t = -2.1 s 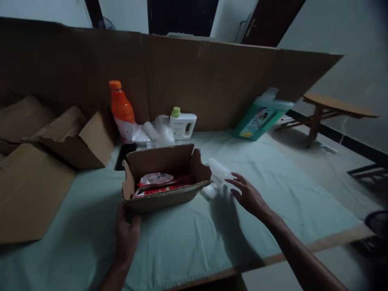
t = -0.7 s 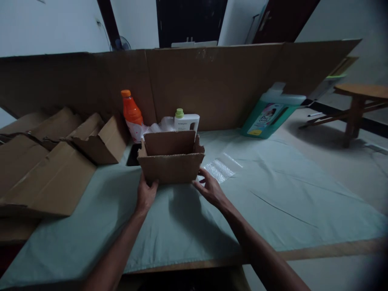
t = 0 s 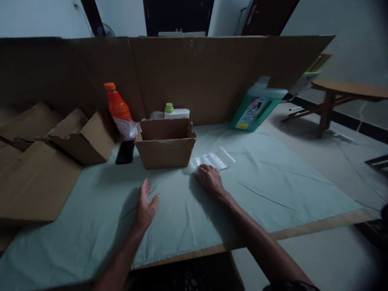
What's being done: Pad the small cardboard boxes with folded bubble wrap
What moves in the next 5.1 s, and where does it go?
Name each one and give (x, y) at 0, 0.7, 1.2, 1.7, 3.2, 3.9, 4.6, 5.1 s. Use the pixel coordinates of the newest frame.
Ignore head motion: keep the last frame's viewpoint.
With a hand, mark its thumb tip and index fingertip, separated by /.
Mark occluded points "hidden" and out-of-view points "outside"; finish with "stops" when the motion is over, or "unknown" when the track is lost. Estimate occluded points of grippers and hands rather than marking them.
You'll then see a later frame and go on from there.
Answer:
bubble wrap strip: (212, 162) (171, 203) (176, 201) (186, 200) (171, 209) (168, 204) (169, 204) (167, 207)
left hand: (157, 193)/(147, 180) (148, 207)/(150, 199) (150, 206)/(149, 198) (149, 207)/(151, 203) (161, 227)/(160, 208) (161, 226)/(163, 214) (160, 214)/(159, 203) (160, 210)/(158, 199)
right hand: (199, 176)/(198, 173) (175, 209)/(170, 204) (204, 202)/(201, 194) (226, 194)/(225, 186) (195, 252)/(193, 227) (187, 226)/(181, 218) (180, 227)/(173, 216) (175, 223)/(170, 212)

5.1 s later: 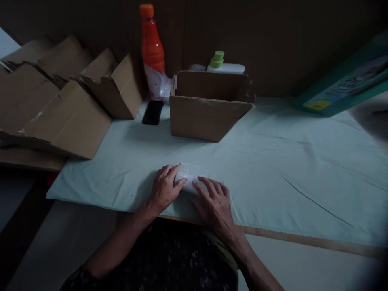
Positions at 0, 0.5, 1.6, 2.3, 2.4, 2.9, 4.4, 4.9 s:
small cardboard box with red packets: (206, 107) (206, 107) (203, 128) (190, 124) (191, 124) (196, 138) outside (351, 117)
bubble wrap strip: (190, 177) (188, 183) (279, 111) (232, 125) (228, 126) (213, 131) hidden hidden
left hand: (182, 178)/(182, 167) (188, 190)/(189, 181) (173, 144)/(185, 146) (169, 150)/(183, 150) (170, 150)/(184, 146) (170, 162)/(162, 146) (307, 162)/(310, 147) (308, 171)/(298, 166)
right hand: (196, 193)/(192, 182) (195, 194)/(194, 182) (289, 113)/(302, 101) (209, 132)/(211, 138) (214, 132)/(212, 136) (219, 158)/(221, 148) outside unknown

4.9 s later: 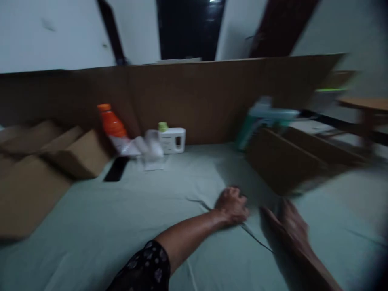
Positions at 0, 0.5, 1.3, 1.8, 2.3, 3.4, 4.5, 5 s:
small cardboard box with snack bag: (79, 154) (79, 154) (89, 159) (76, 198) (129, 195) (163, 205) (140, 201) (150, 187)
bubble wrap strip: (154, 162) (154, 162) (154, 162) (154, 162) (154, 162) (153, 160) (196, 215) (196, 215)
left hand: (250, 211)/(244, 206) (142, 237)/(146, 220) (71, 153)/(74, 155) outside (100, 272)/(120, 246) (118, 227)/(112, 206) (115, 226)/(115, 209) (122, 214)/(123, 197)

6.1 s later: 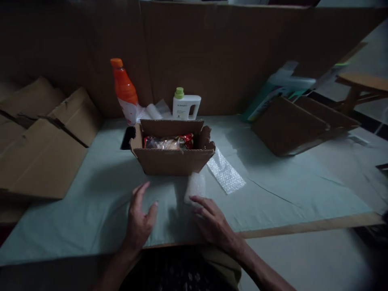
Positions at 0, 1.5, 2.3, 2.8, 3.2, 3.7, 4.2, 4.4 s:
small cardboard box with snack bag: (173, 149) (173, 149) (179, 131) stops
bubble wrap strip: (226, 171) (226, 171) (226, 171) (229, 170) (189, 229) (198, 192) (192, 199) (194, 230)
curled bubble wrap strip: (195, 189) (171, 207) (174, 195) (178, 195) (174, 192) (175, 194) (177, 197) (179, 212)
left hand: (152, 198)/(146, 182) (154, 200)/(155, 200) (157, 153)/(152, 142) (156, 201)/(156, 190) (176, 216)/(174, 198) (169, 195)/(168, 179) (160, 195)/(162, 193) (166, 188)/(168, 190)
right hand: (200, 214)/(194, 215) (201, 197)/(199, 191) (202, 150)/(203, 142) (233, 172)/(235, 172) (211, 214)/(205, 210) (207, 182)/(200, 174) (201, 188)/(201, 187) (203, 214)/(198, 200)

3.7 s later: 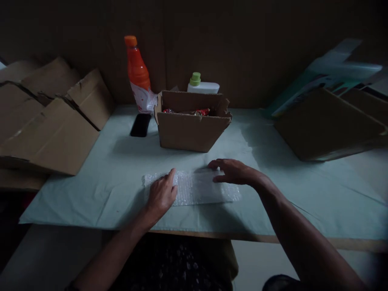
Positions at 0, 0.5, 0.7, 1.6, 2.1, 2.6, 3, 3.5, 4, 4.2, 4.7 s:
bubble wrap strip: (203, 187) (198, 193) (194, 226) (197, 250) (202, 248) (193, 210) (193, 204) (191, 200) (188, 191) (187, 185) (186, 190)
curled bubble wrap strip: (179, 186) (181, 189) (181, 203) (189, 192) (192, 191) (191, 184) (192, 187) (190, 186) (190, 183) (189, 180) (189, 187)
left hand: (173, 186)/(174, 170) (164, 184)/(167, 183) (170, 179)/(172, 180) (187, 245)/(201, 228) (188, 234)/(199, 227) (186, 214)/(185, 197) (182, 209)/(185, 194) (191, 236)/(196, 214) (184, 201)/(186, 189) (186, 202)/(185, 185) (182, 199)/(185, 190)
right hand: (214, 178)/(208, 169) (207, 183)/(207, 182) (205, 210)/(202, 195) (218, 248)/(222, 219) (235, 254)/(231, 238) (209, 213)/(206, 199) (211, 232)/(207, 215) (208, 216)/(199, 218) (208, 218)/(202, 214) (203, 208)/(193, 201) (204, 208)/(198, 199)

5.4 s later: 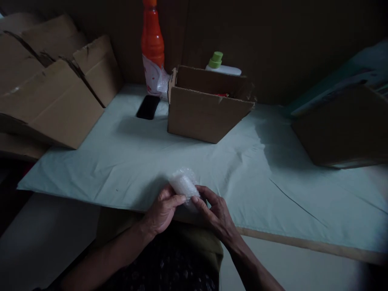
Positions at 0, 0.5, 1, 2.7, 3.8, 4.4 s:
small cardboard box with snack bag: (206, 104) (206, 104) (206, 104) (206, 104) (274, 169) (383, 216)
bubble wrap strip: (184, 185) (193, 201) (197, 205) (226, 137) (293, 189) hidden
curled bubble wrap strip: (184, 185) (193, 201) (197, 205) (226, 137) (293, 189) hidden
left hand: (187, 195)/(191, 183) (195, 205)/(197, 190) (190, 213)/(194, 206) (162, 141)/(158, 121) (224, 174)/(216, 149) (269, 195)/(272, 163)
right hand: (194, 195)/(190, 188) (198, 197)/(195, 190) (206, 200)/(208, 200) (233, 128)/(226, 123) (281, 217)/(298, 199) (326, 231)/(353, 224)

